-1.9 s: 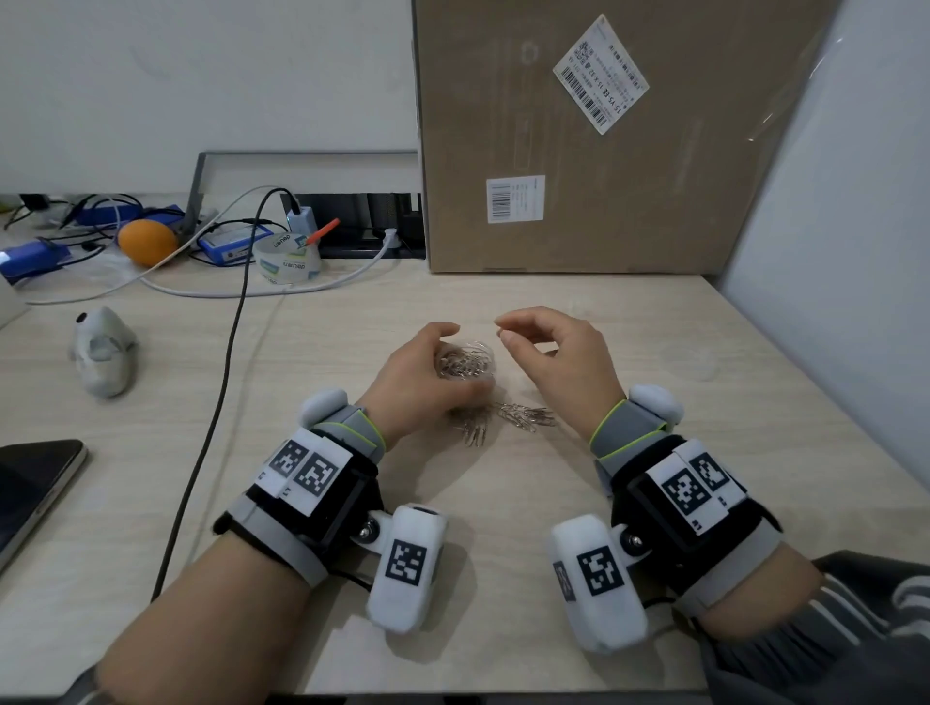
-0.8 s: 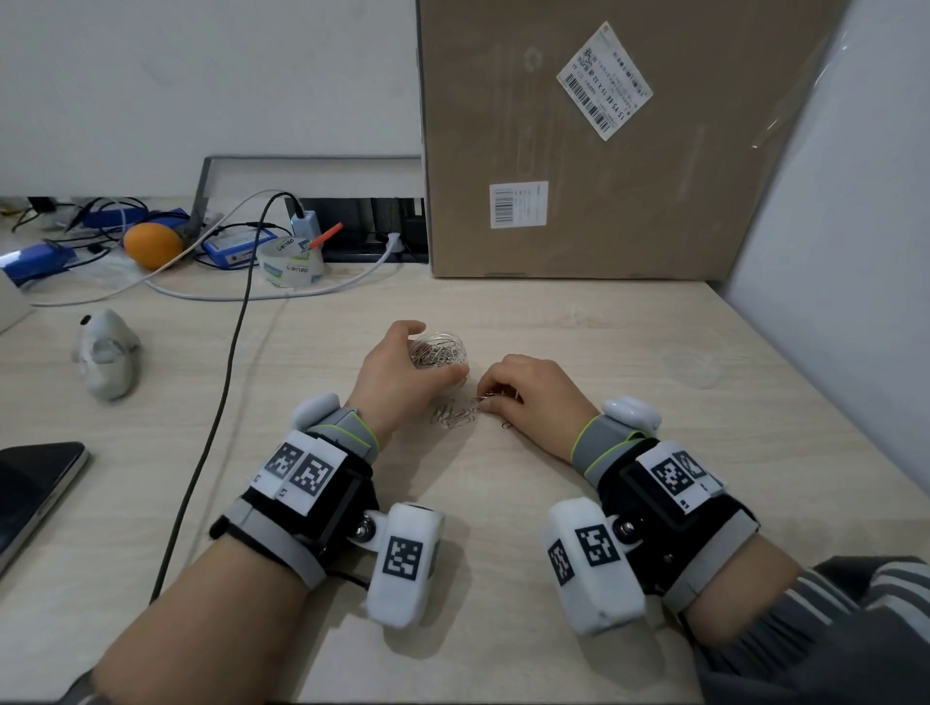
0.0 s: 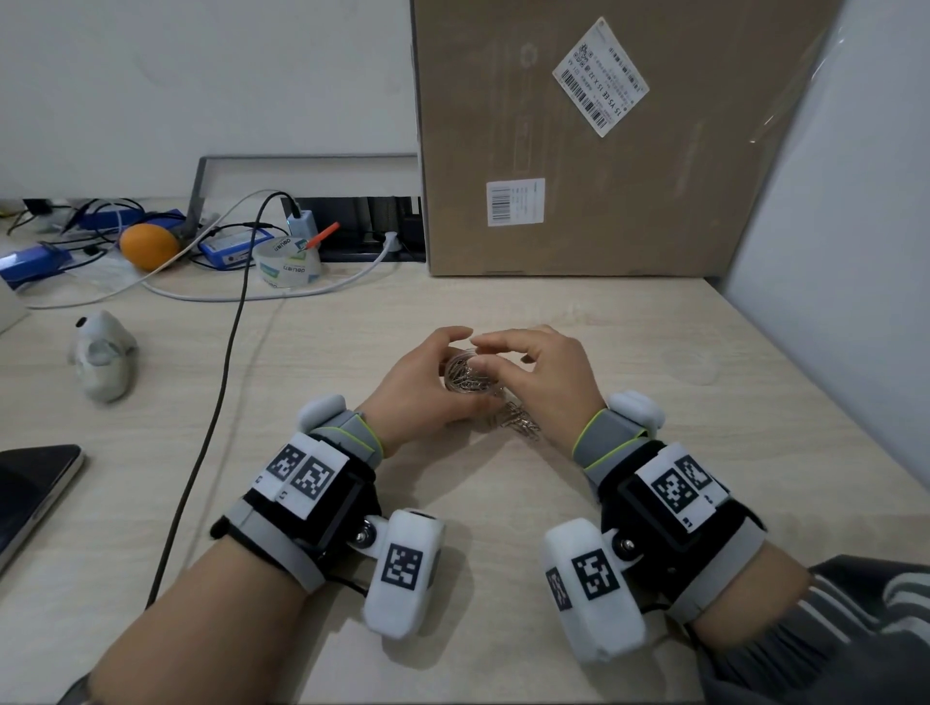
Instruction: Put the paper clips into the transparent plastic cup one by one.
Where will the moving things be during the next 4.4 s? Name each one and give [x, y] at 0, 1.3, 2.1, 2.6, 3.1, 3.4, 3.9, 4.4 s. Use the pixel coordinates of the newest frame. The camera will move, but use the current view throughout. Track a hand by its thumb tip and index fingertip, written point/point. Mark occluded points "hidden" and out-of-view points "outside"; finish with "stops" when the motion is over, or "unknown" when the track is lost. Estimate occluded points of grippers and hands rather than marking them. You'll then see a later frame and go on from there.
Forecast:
transparent plastic cup with paper clips: [468, 375] [441, 359] [444, 362] [445, 363] [453, 367] [478, 380] [475, 381] [404, 345]
small bunch of silver paper clips: hidden [497, 406] [501, 393] [499, 386] [509, 358] [510, 324] hidden hidden
left hand: [496, 399]/[471, 331] [468, 368]/[429, 325] [472, 372]/[435, 326] [474, 374]/[437, 328] [481, 377]/[446, 331] [505, 400]/[477, 341] [510, 403]/[490, 345] [431, 350]/[389, 316]
right hand: [476, 354]/[472, 340] [485, 433]/[482, 389] [501, 390]/[501, 384] [513, 386]/[513, 384] [520, 360]/[519, 360] [510, 325]/[513, 323] [474, 359]/[469, 343] [507, 365]/[496, 351]

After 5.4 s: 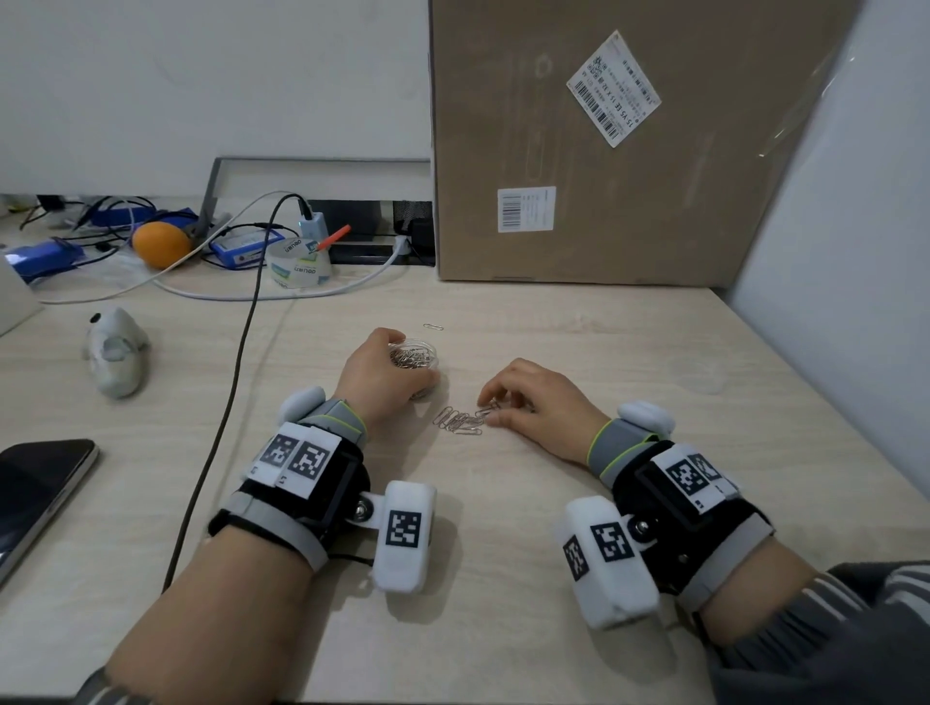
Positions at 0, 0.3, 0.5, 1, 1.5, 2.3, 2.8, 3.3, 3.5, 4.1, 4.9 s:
transparent plastic cup with paper clips: [414, 362] [415, 361] [416, 360] [419, 363] [429, 366] [464, 373] [449, 368] stops
small bunch of silver paper clips: hidden hidden hidden hidden hidden hidden hidden [489, 417] [475, 418] [482, 409] [499, 359]
left hand: [432, 370]/[402, 337] [433, 369]/[402, 336] [436, 369]/[404, 334] [439, 371]/[407, 335] [452, 374]/[422, 338] [487, 392]/[467, 344] [473, 381]/[446, 342] stops
right hand: [484, 421]/[479, 405] [471, 402]/[455, 387] [450, 439]/[427, 399] [464, 424]/[461, 418] [481, 407]/[479, 404] [541, 323]/[551, 375] [503, 363]/[510, 388] [483, 434]/[477, 403] [481, 419]/[478, 405] [487, 400]/[484, 397] [503, 364]/[501, 365]

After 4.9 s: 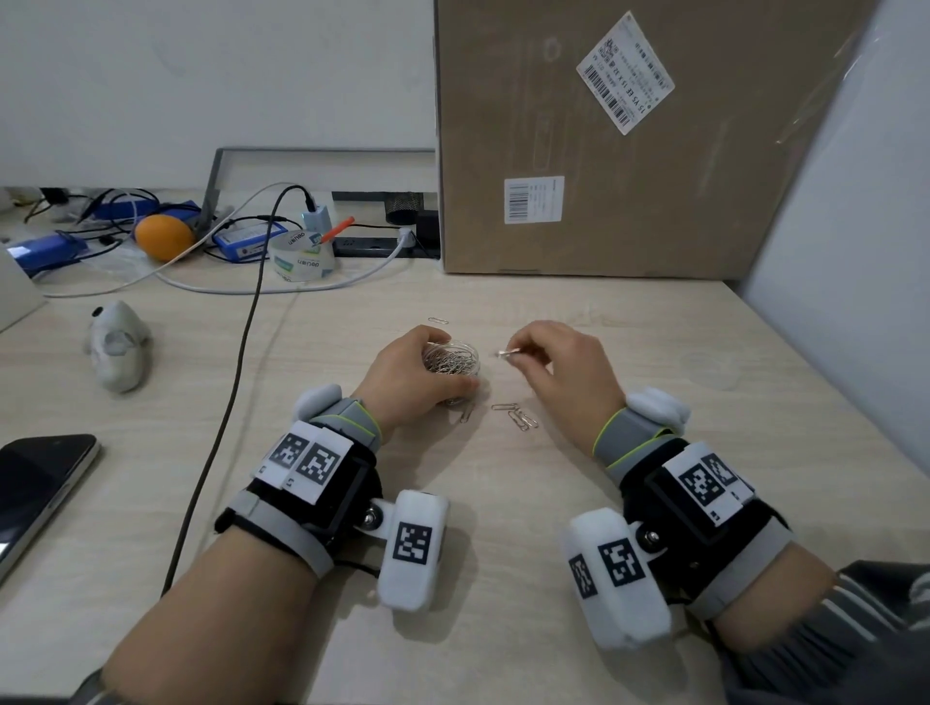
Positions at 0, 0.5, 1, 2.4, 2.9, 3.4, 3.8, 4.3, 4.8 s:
transparent plastic cup with paper clips: [452, 365] [483, 377] [469, 363] hidden [365, 346] [366, 346] [366, 345] [375, 347] [377, 346]
small bunch of silver paper clips: [506, 353] [482, 354] hidden hidden hidden hidden hidden hidden hidden
left hand: [479, 378]/[451, 338] [509, 405]/[499, 355] [495, 382]/[476, 332] [477, 329]/[449, 332] [497, 382]/[475, 414] [418, 336]/[401, 309] [387, 359]/[323, 317] [399, 345]/[357, 331] [402, 343]/[358, 328]
right hand: [510, 359]/[508, 360] [494, 354]/[486, 350] [526, 325]/[504, 316] [546, 357]/[524, 356] [544, 367]/[521, 365] [505, 430]/[502, 385] [518, 416]/[510, 400] [528, 412]/[531, 410] [512, 400]/[512, 400]

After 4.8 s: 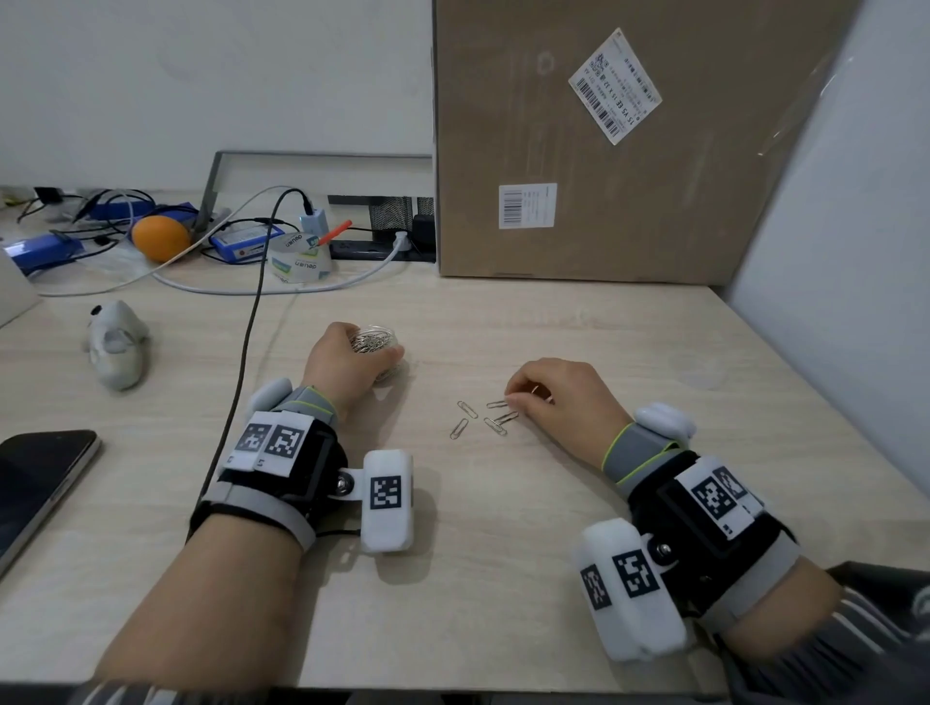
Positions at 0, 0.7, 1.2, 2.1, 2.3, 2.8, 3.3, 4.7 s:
transparent plastic cup with paper clips: [375, 346] [383, 345] [389, 343] [475, 383] [476, 384] [422, 341] [417, 342] [452, 358]
small bunch of silver paper clips: [501, 414] [485, 409] [488, 403] [485, 345] hidden hidden hidden hidden
pair of silver paper clips: [464, 420] [464, 420] [464, 420] [464, 420] [464, 420] [464, 420] [455, 425] [488, 345]
left hand: [399, 343]/[356, 329] [406, 341]/[364, 327] [412, 340]/[372, 326] [493, 407]/[487, 367] [501, 412]/[494, 375] [449, 346]/[422, 320] [441, 341]/[410, 319] [475, 371]/[455, 336]
right hand: [506, 398]/[507, 398] [493, 403]/[492, 400] [515, 395]/[504, 396] [496, 346]/[490, 338] [481, 358]/[472, 350] [465, 402]/[465, 384] [455, 424]/[457, 412] [502, 349]/[488, 348]

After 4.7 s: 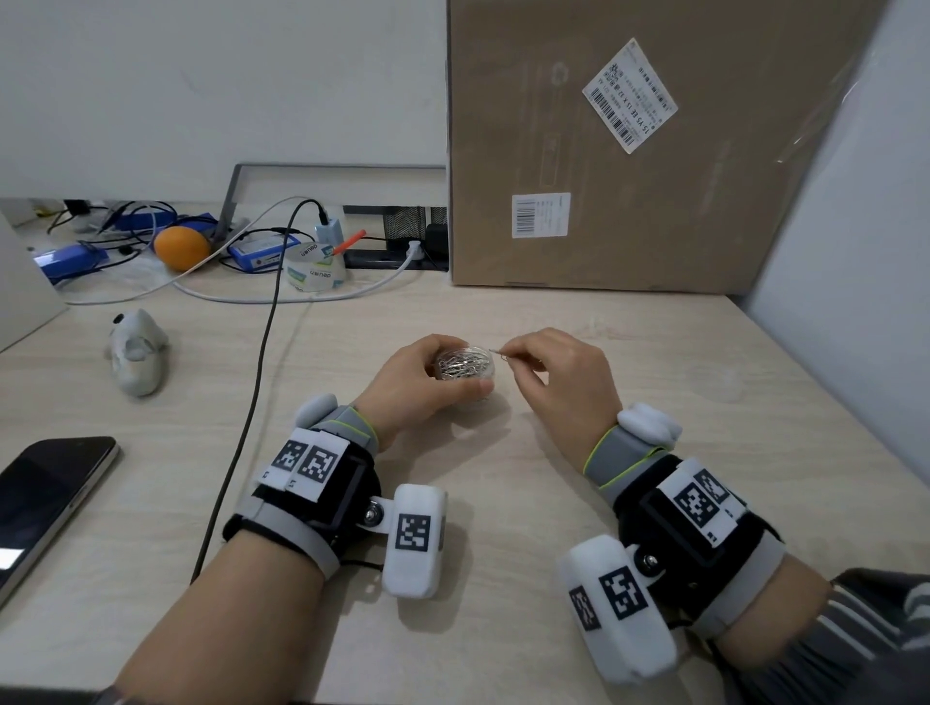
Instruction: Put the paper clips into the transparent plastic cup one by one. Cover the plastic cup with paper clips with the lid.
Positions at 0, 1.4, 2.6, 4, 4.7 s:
transparent plastic cup with paper clips: [464, 368] [478, 371] [497, 374] [497, 384] [499, 382]
round clear plastic lid: [716, 381] hidden [520, 356] [511, 375] [512, 372]
left hand: [487, 381]/[468, 345] [499, 385]/[483, 346] [525, 387]/[514, 355] [530, 411]/[523, 376] [534, 410]/[517, 365]
right hand: [514, 359]/[500, 358] [672, 384]/[689, 375] [510, 373]/[513, 330] [504, 379]/[532, 382] [497, 381]/[518, 363]

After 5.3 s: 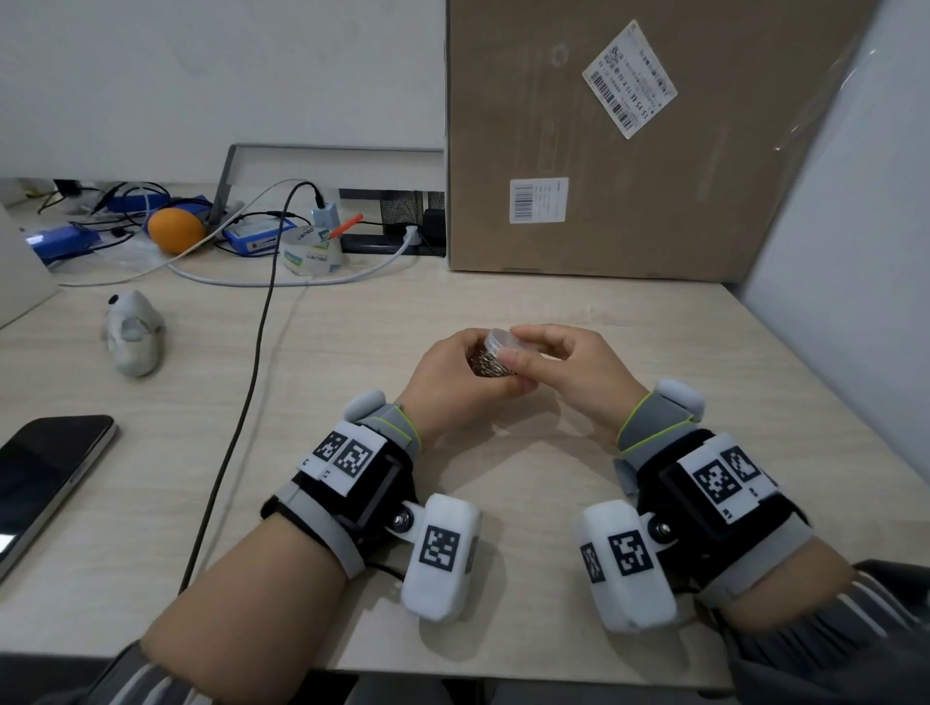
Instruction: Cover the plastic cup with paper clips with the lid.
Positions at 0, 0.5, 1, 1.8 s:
transparent plastic cup with paper clips: [494, 358] [493, 358] [499, 355] [667, 349]
round clear plastic lid: [504, 345] [503, 339] [508, 341] [674, 333]
left hand: [542, 380]/[520, 348] [543, 372]/[522, 348] [539, 370]/[522, 343] [453, 345]/[465, 341]
right hand: [499, 353]/[507, 332] [489, 336]/[509, 339] [501, 341]/[514, 330] [639, 326]/[693, 317]

